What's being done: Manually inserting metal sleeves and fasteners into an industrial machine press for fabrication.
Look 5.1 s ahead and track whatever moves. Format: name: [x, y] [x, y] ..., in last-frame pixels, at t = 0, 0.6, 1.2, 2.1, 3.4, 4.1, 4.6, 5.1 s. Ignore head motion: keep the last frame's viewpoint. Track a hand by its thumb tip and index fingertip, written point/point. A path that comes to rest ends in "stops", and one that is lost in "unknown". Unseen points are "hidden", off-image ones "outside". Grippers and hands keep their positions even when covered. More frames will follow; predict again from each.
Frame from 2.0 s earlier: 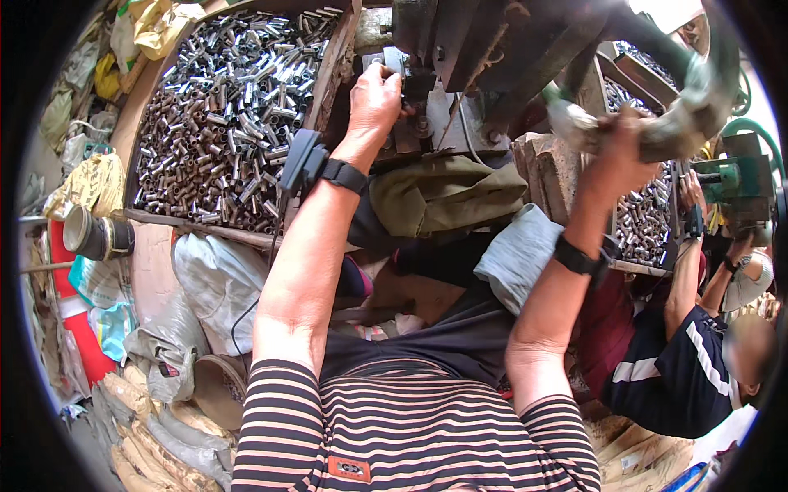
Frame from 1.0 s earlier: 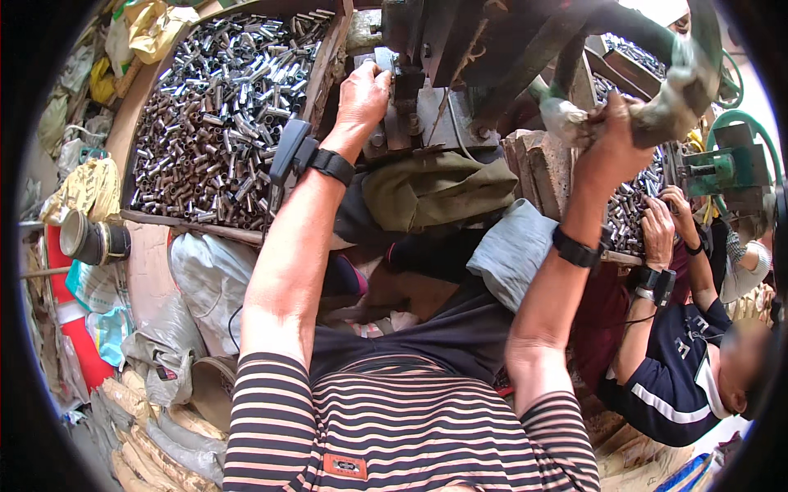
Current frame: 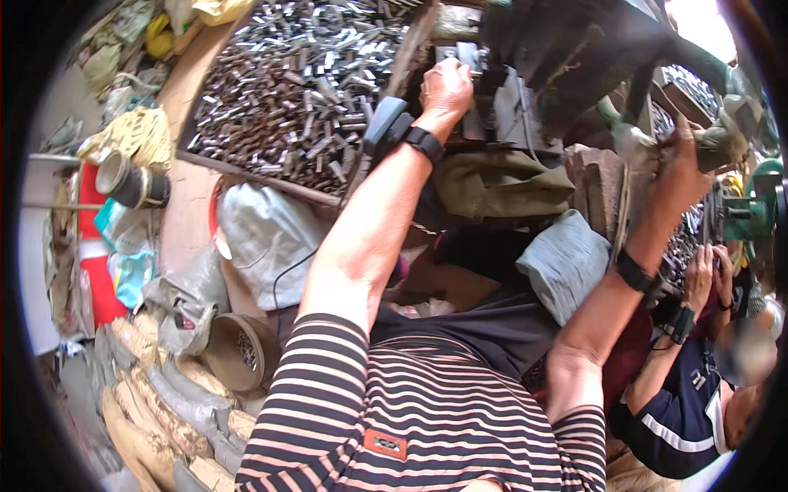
press handwheel with cloth-wrapped rim: [708, 145] [681, 153] stops
short metal sleeve: hidden hidden hidden [286, 143] [346, 150] [350, 161] hidden hidden
silver metal pin: hidden hidden hidden [328, 115] [365, 145] [362, 160] hidden hidden
left hand: [474, 69]/[466, 73] [282, 128]/[277, 119] [282, 126]/[282, 116] [275, 141]/[285, 133] [330, 151]/[338, 144] [346, 160]/[349, 157] [288, 130]/[308, 131] [286, 121]/[287, 108]
right hand: [681, 124]/[683, 127] [654, 191]/[660, 188] [339, 136]/[348, 126] [335, 121]/[341, 115] [375, 135]/[381, 147] [375, 149]/[379, 165] [376, 109]/[383, 99] [364, 102]/[364, 89]

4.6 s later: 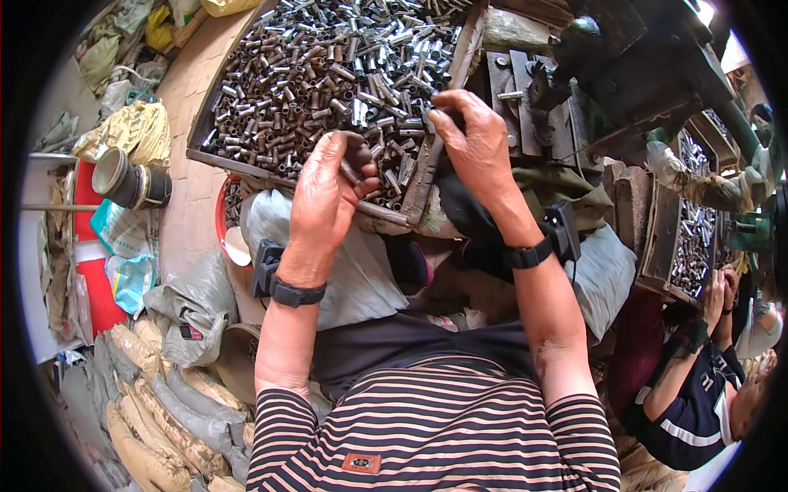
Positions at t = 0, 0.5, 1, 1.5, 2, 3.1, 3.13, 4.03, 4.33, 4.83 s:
rusty metal sleeve: hidden hidden hidden [392, 158] [414, 164] [425, 168] [424, 168] [425, 180] [376, 162] hidden
silver metal pin: hidden hidden [425, 107] [426, 161] [437, 170] [443, 171] [443, 170] [434, 181] [389, 170] hidden
left hand: [331, 136]/[354, 138] [326, 124]/[326, 109] [340, 112]/[336, 102] [375, 157]/[385, 148] [396, 165]/[404, 153] [411, 169]/[417, 159] [412, 169]/[418, 159] [420, 180]/[431, 168] [355, 155]/[371, 145] [321, 132]/[329, 130]
right hand: [432, 117]/[438, 106] [412, 107]/[413, 92] [432, 114]/[438, 104] [446, 155]/[444, 156] [458, 170]/[457, 170] [464, 168]/[466, 172] [464, 168]/[466, 172] [449, 181]/[458, 187] [425, 152]/[436, 147] [414, 120]/[423, 112]

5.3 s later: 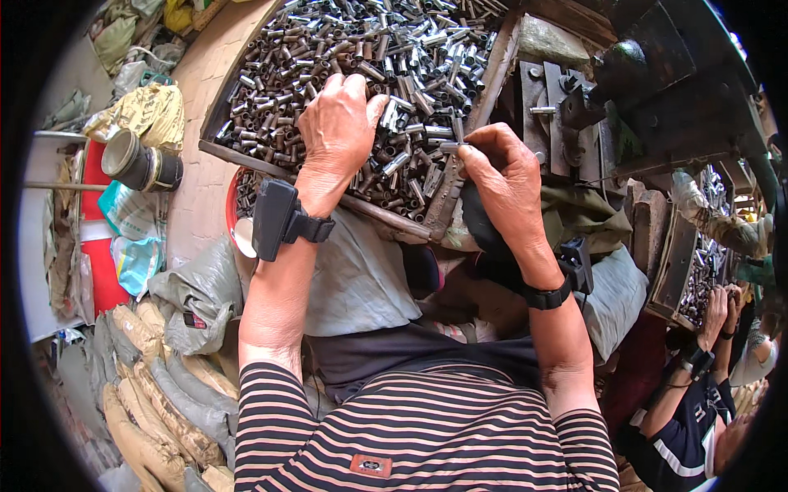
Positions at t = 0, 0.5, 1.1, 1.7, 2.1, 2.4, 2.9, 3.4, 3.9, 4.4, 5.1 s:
silver metal pin: [451, 146] [450, 155] [408, 174] [411, 186] [431, 179] [415, 174] [426, 160] [432, 161] [436, 157] [440, 167] [434, 233]
shiny metal sleeve: hidden [367, 116] [400, 159] [408, 154] [412, 162] [405, 170] hidden hidden hidden hidden hidden
rusty metal sleeve: hidden hidden hidden hidden hidden hidden hidden hidden [398, 153] [415, 165] [418, 234]
left hand: [384, 95]/[359, 95] [351, 114]/[350, 113] [381, 169]/[379, 157] [390, 164]/[387, 157] [398, 170]/[396, 163] [402, 173]/[403, 170] [364, 107]/[364, 105] [381, 97]/[379, 82] [383, 156]/[384, 143] [399, 168]/[400, 152] [408, 239]/[426, 213]
right hand: [465, 149]/[469, 146] [471, 157]/[467, 149] [429, 172]/[425, 164] [417, 196]/[418, 174] [431, 188]/[434, 168] [415, 186]/[416, 161] [442, 159]/[438, 154] [450, 163]/[446, 157] [452, 162]/[449, 153] [458, 174]/[457, 163] [439, 228]/[432, 218]

